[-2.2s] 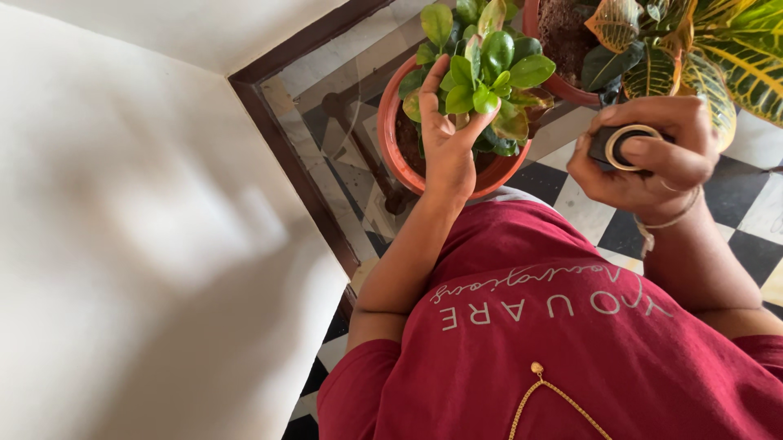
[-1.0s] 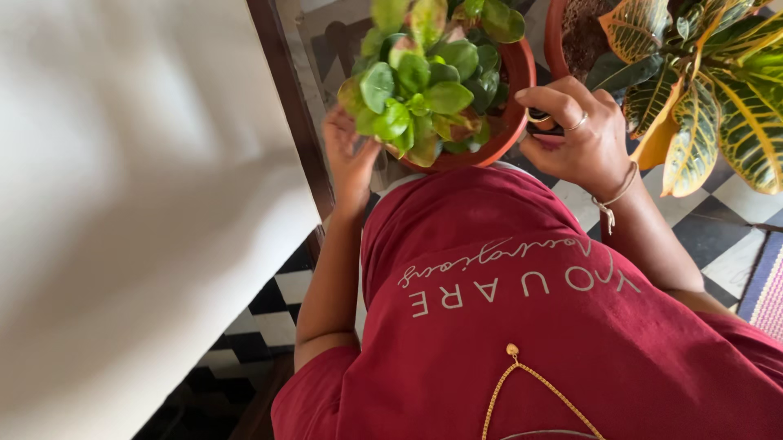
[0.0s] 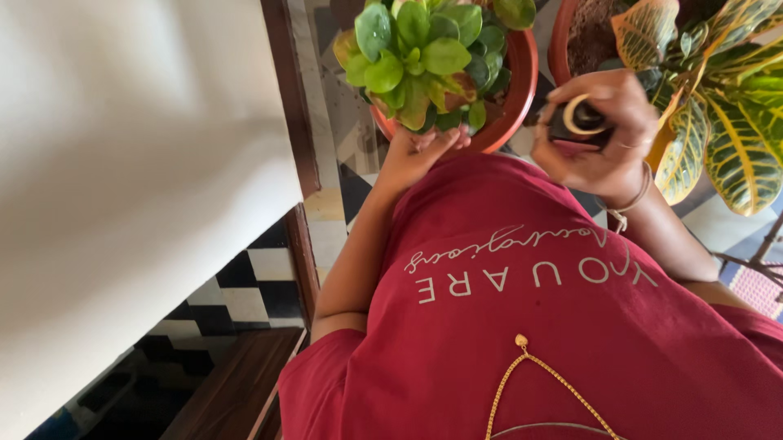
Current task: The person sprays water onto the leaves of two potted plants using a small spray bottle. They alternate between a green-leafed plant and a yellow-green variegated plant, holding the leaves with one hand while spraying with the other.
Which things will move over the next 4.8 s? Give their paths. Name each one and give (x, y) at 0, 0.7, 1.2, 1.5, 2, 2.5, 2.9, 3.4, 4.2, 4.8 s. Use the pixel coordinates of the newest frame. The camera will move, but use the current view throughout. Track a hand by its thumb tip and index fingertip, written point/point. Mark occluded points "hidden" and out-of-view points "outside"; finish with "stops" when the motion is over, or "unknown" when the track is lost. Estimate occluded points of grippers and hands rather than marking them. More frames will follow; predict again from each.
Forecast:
small dark spray bottle with gold collar: (580, 125) (571, 110) (556, 94) (584, 81) (692, 104) (538, 106) (525, 108) (644, 89) (614, 95) (621, 67)
left hand: (453, 132)/(459, 122) (451, 152)/(435, 159) (438, 139)/(436, 129) (431, 133)/(427, 120) (424, 110)/(424, 95) (461, 49)/(459, 43) (463, 65)/(464, 65) (466, 71)/(465, 68) (416, 84)/(401, 66) (394, 58)/(389, 58)
right hand: (538, 127)/(598, 86) (528, 100)/(570, 74) (519, 80)/(550, 56) (556, 72)/(591, 45) (619, 105)/outside (534, 104)/(528, 61) (532, 110)/(511, 71) (605, 76)/(656, 39) (576, 108)/(630, 58) (587, 88)/(629, 33)

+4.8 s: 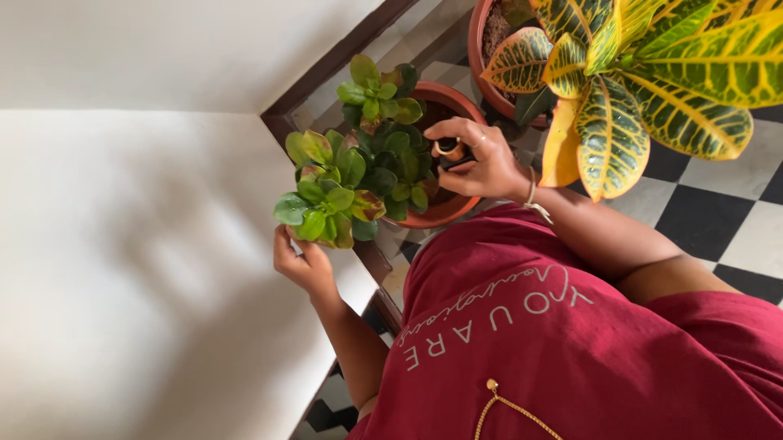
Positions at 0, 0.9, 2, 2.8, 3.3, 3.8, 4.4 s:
small dark spray bottle with gold collar: (450, 152) (411, 188) (370, 245) (398, 282) (411, 284) (405, 288) (418, 361)
left hand: (292, 224)/(295, 219) (309, 230)/(283, 225) (299, 240)/(284, 241) (288, 200)/(286, 196) (315, 179)/(315, 171) (320, 178)/(321, 169) (289, 174)/(312, 169)
right hand: (440, 173)/(434, 133) (395, 199)/(389, 185) (361, 244)/(353, 245) (388, 252)/(384, 293) (399, 267)/(388, 290) (393, 277)/(379, 291) (408, 322)/(404, 388)

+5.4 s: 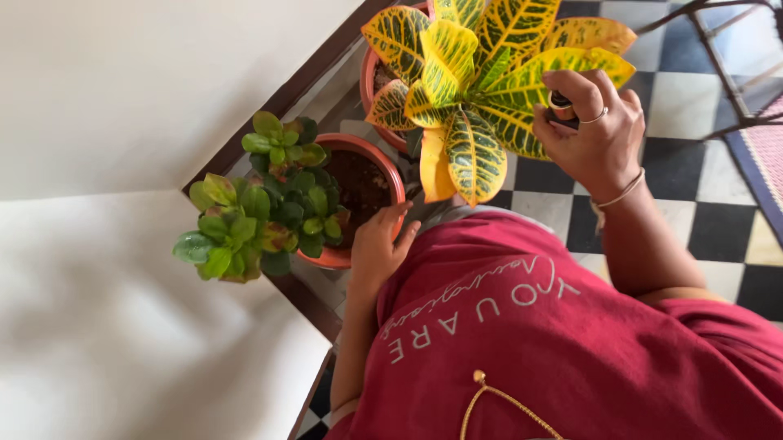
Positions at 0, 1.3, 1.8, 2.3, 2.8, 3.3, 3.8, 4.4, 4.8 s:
small dark spray bottle with gold collar: (563, 110) (675, 14) (666, 24) (675, 54) (633, 100) (570, 147) (523, 155) (514, 154) (520, 147)
left hand: (416, 225)/(408, 205) (448, 172)/(442, 149) (436, 180)/(431, 161) (435, 193)/(426, 171) (434, 199)/(421, 185) (450, 209)/(432, 190) (422, 192)/(418, 186) stops
right hand: (542, 112)/(554, 87) (630, 11)/outside (638, 21)/outside (651, 54)/(667, 28) (607, 94)/(628, 78) (538, 140)/(555, 133) (501, 162)/(505, 164) (490, 154)/(498, 158) (498, 144)/(504, 143)

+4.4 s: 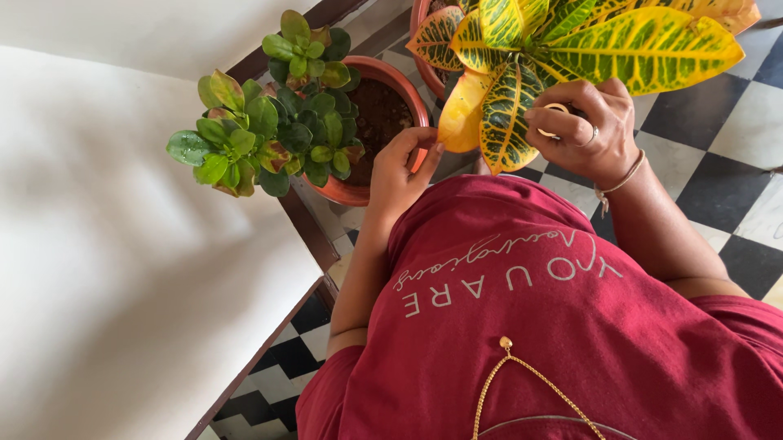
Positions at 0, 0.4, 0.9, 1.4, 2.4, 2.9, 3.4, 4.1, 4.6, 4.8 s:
small dark spray bottle with gold collar: (554, 122) (563, 117) (596, 115) (669, 102) (651, 137) (669, 135) (510, 227) (381, 212) (343, 211) (348, 203)
left hand: (440, 146)/(435, 134) (439, 145)/(435, 133) (438, 148)/(433, 136) (440, 151)/(433, 139) (444, 162)/(436, 150) (422, 147)/(423, 141) (421, 224)/(421, 196) (391, 237)/(387, 180) (358, 223)/(313, 170) (354, 195)/(299, 156)
right hand: (527, 116)/(535, 121) (539, 108)/(547, 106) (575, 91)/(593, 89) (657, 87)/(679, 76) (618, 113)/(650, 119) (640, 112)/(690, 126) (477, 222)/(508, 216) (360, 233)/(356, 183) (359, 234)/(345, 185) (355, 245)/(338, 177)

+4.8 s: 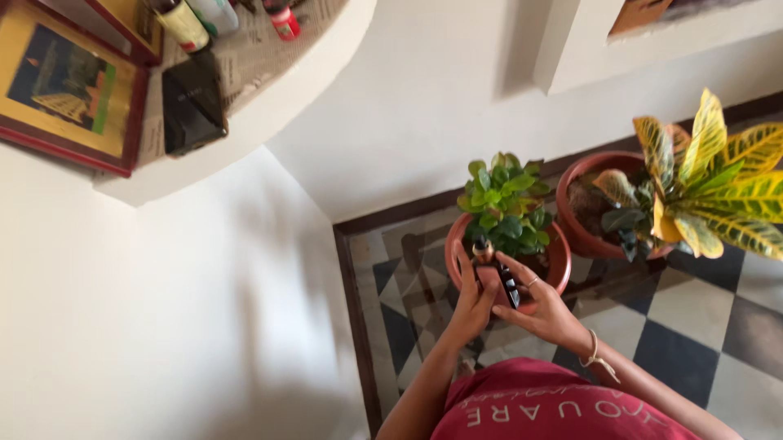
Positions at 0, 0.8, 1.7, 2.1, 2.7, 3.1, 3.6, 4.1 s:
small dark spray bottle with gold collar: (493, 276) (463, 265) (458, 275) (458, 266) (446, 305) (454, 295) (455, 301) (444, 299)
left hand: (493, 276)/(461, 240) (470, 264)/(444, 222) (456, 262)/(445, 233) (438, 241)/(436, 233) (443, 284)/(412, 304) (452, 276)/(427, 273) (453, 279)/(439, 276) (451, 287)/(433, 269)
right hand: (496, 308)/(498, 252) (526, 317)/(527, 277) (519, 296)/(521, 229) (515, 264)/(523, 212) (504, 279)/(498, 258) (505, 270)/(499, 246) (510, 245)/(509, 223) (547, 194)/(603, 141)

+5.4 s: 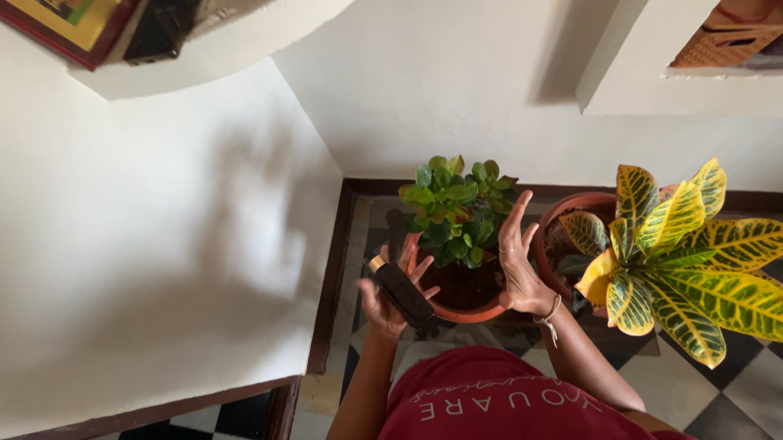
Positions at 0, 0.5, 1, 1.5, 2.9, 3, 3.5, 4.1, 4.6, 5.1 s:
small dark spray bottle with gold collar: (401, 291) (376, 288) (371, 294) (392, 306) (383, 274) stops
left hand: (365, 283)/(386, 242) (343, 283)/(368, 250) (382, 289)/(357, 281) (401, 303)/(391, 295) (397, 291)/(375, 251) (406, 302)/(398, 245) (419, 341)/(469, 287) (460, 376)/(488, 323) (447, 283)/(439, 307) (449, 301)/(449, 307)
right hand: (504, 305)/(534, 204) (499, 310)/(520, 207) (481, 272)/(508, 208) (465, 268)/(482, 213) (504, 264)/(485, 267) (488, 266)/(469, 264) (526, 257)/(460, 321) (481, 282)/(462, 335) (437, 361)/(417, 318) (457, 300)/(408, 300)

